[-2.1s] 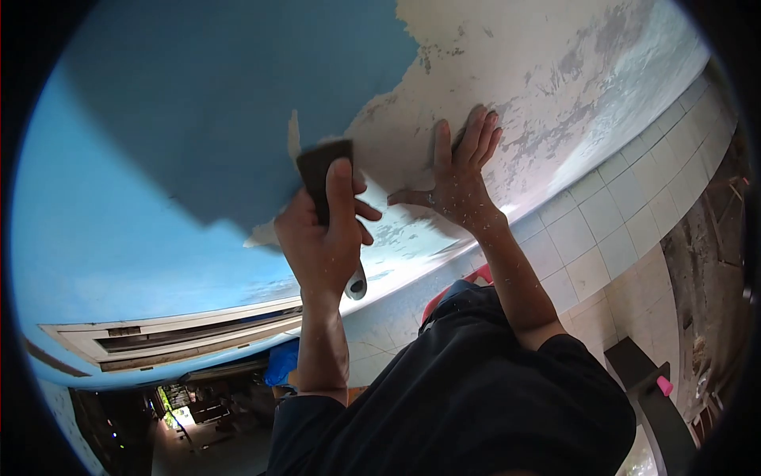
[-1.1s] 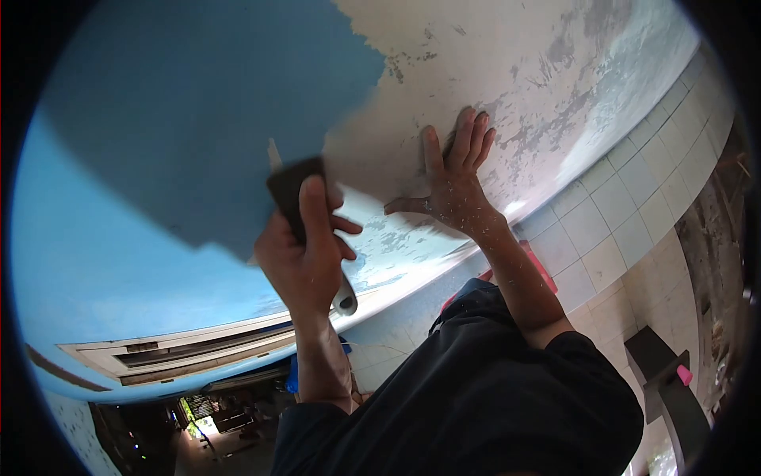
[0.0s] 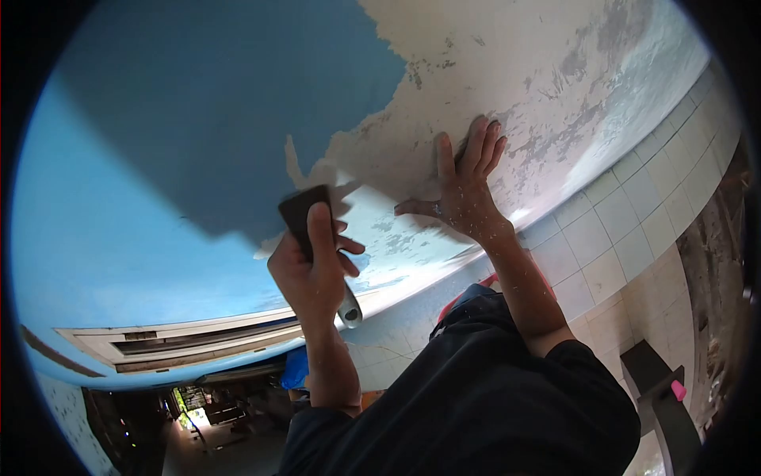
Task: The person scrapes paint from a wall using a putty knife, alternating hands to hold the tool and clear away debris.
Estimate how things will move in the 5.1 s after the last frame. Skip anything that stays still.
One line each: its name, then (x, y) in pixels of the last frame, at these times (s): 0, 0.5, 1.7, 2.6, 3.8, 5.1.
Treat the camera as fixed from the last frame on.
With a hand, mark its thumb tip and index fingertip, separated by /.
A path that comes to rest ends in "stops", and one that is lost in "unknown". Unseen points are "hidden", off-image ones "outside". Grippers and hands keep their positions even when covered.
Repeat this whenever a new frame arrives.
putty knife with dark blade and gray handle: (323, 250) (302, 235) (286, 239) (277, 240) (296, 231) (294, 233)
left hand: (321, 205)/(338, 220) (307, 186)/(322, 200) (294, 184)/(308, 200) (283, 183)/(297, 192) (309, 175)/(321, 200) (308, 168)/(320, 193)

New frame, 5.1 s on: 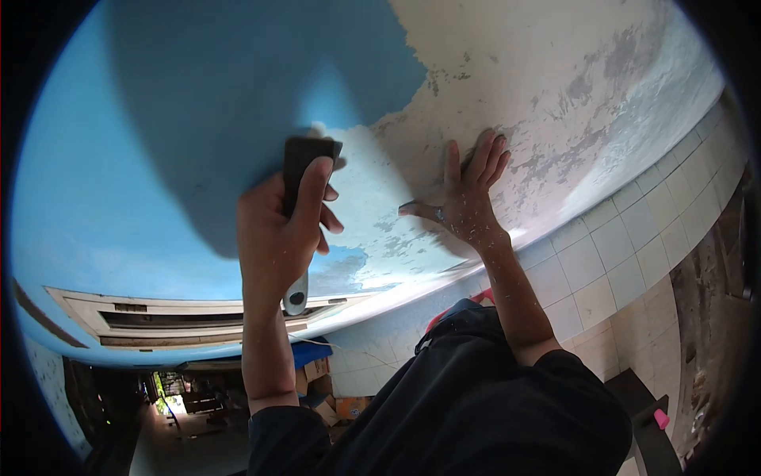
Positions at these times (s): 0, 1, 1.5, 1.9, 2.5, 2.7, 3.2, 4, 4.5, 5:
putty knife with dark blade and gray handle: (304, 215) (391, 292) (381, 286) (325, 225) (332, 213) (330, 209) (328, 215) (356, 185) (363, 195) (366, 181)
left hand: (327, 155)/(333, 182) (403, 278)/(400, 287) (388, 271)/(383, 273) (340, 180)/(345, 199) (337, 165)/(353, 185) (337, 172)/(346, 192) (351, 166)/(349, 189) (377, 139)/(374, 164) (385, 137)/(380, 165) (386, 129)/(381, 160)
right hand: (402, 215)/(454, 140) (563, 292)/(577, 275) (554, 254)/(572, 234) (432, 206)/(493, 152) (433, 208)/(484, 157) (434, 209)/(488, 157) unknown

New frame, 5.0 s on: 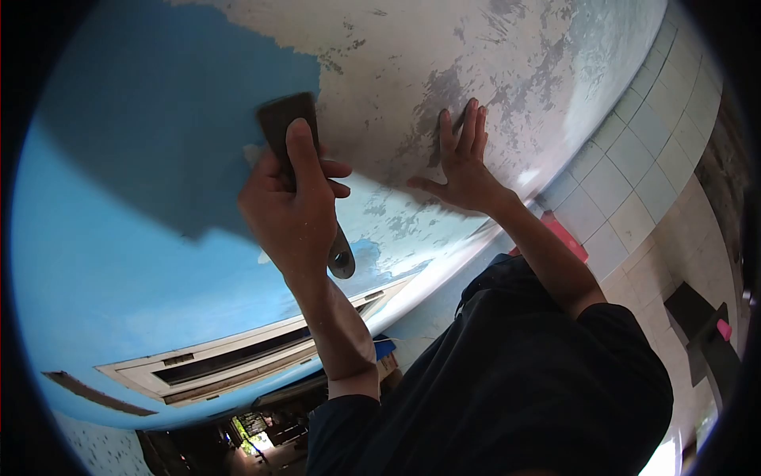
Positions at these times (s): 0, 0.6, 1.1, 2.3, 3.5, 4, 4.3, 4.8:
putty knife with dark blade and gray handle: (309, 177) (320, 147) (424, 184) (334, 165) (334, 147) (341, 148) stops
left hand: (303, 125)/(320, 153) (314, 98)/(337, 124) (409, 172)/(416, 176) (245, 341)/(252, 320) (248, 336)/(257, 315) stops
right hand: (410, 183)/(442, 111) (413, 183)/(443, 111) (431, 225)/(432, 167) (365, 199)/(317, 171) (372, 190)/(320, 155) (379, 195)/(328, 160) (377, 195)/(328, 159) (378, 187)/(334, 149)

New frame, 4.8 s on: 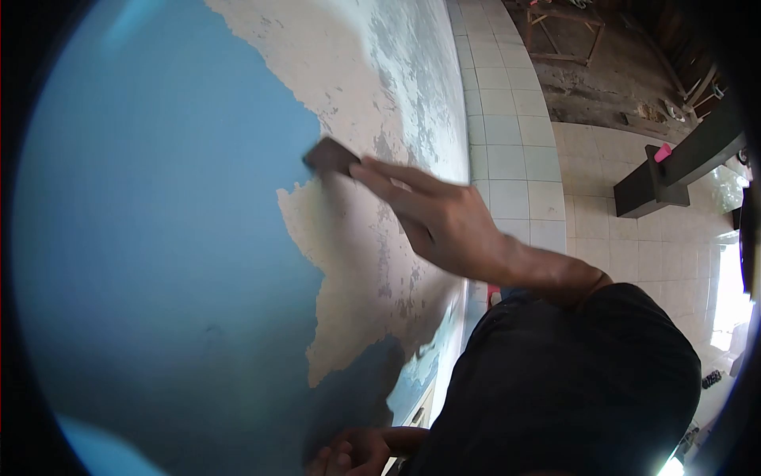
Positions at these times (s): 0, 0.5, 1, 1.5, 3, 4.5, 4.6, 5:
putty knife with dark blade and gray handle: (365, 175) (367, 187) (360, 184) (355, 154) (364, 176) (362, 209) (364, 214) (358, 219)
right hand: (400, 203)/(361, 170) (406, 208)/(358, 179) (400, 206)/(353, 174) (399, 189)/(350, 157) (396, 190)/(352, 158) (408, 242)/(355, 221) (409, 247)/(357, 227) (406, 252)/(351, 230)

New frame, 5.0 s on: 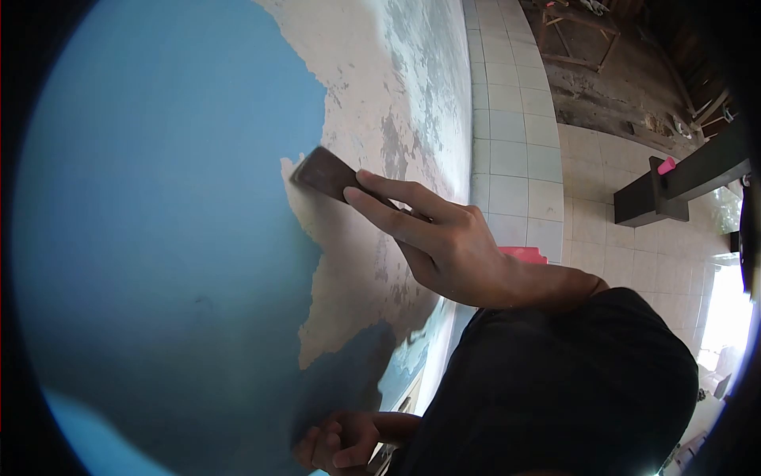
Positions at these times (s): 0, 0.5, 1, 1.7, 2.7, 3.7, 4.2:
putty knife with dark blade and gray handle: (363, 195) (358, 189) (357, 192) (360, 216) (349, 221) (362, 192) (364, 183)
left hand: (329, 462)/(322, 436) (328, 461)/(324, 435) (330, 461)/(326, 435) (331, 466)/(326, 438) (333, 467)/(327, 439) (342, 475)/(338, 444) (340, 474)/(338, 442)
right hand: (409, 234)/(356, 205) (402, 234)/(351, 197) (405, 230)/(349, 200) (406, 236)/(344, 207) (398, 247)/(334, 217) (407, 227)/(352, 193) (405, 223)/(356, 181)

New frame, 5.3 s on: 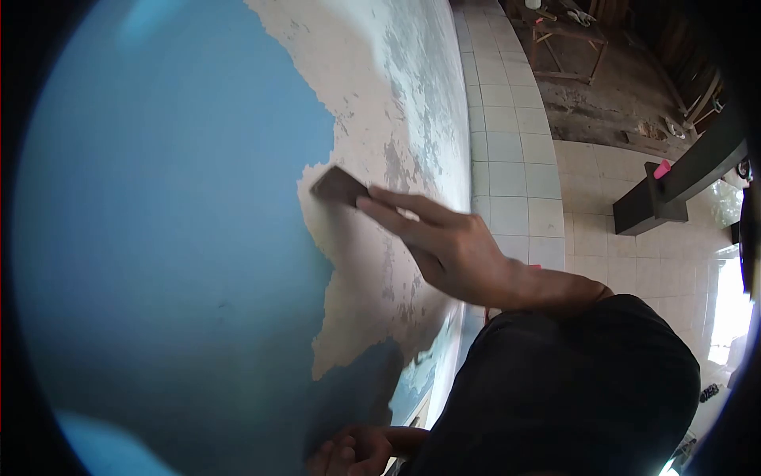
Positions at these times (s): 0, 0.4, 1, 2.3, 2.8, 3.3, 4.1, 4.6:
putty knife with dark blade and gray handle: (373, 205) (371, 200) (371, 193) (372, 181) (376, 198) (379, 220) (374, 211) (368, 200)
left hand: outside/(349, 448) outside/(347, 449) (343, 474)/(338, 448) outside/(339, 448) (343, 475)/(337, 448) outside/(346, 448) (344, 474)/(339, 446) (345, 466)/(330, 445)
right hand: (408, 228)/(365, 196) (410, 234)/(363, 202) (412, 223)/(363, 194) (411, 221)/(365, 189) (410, 225)/(366, 194) (412, 240)/(365, 211) (408, 229)/(361, 199) (406, 225)/(362, 199)

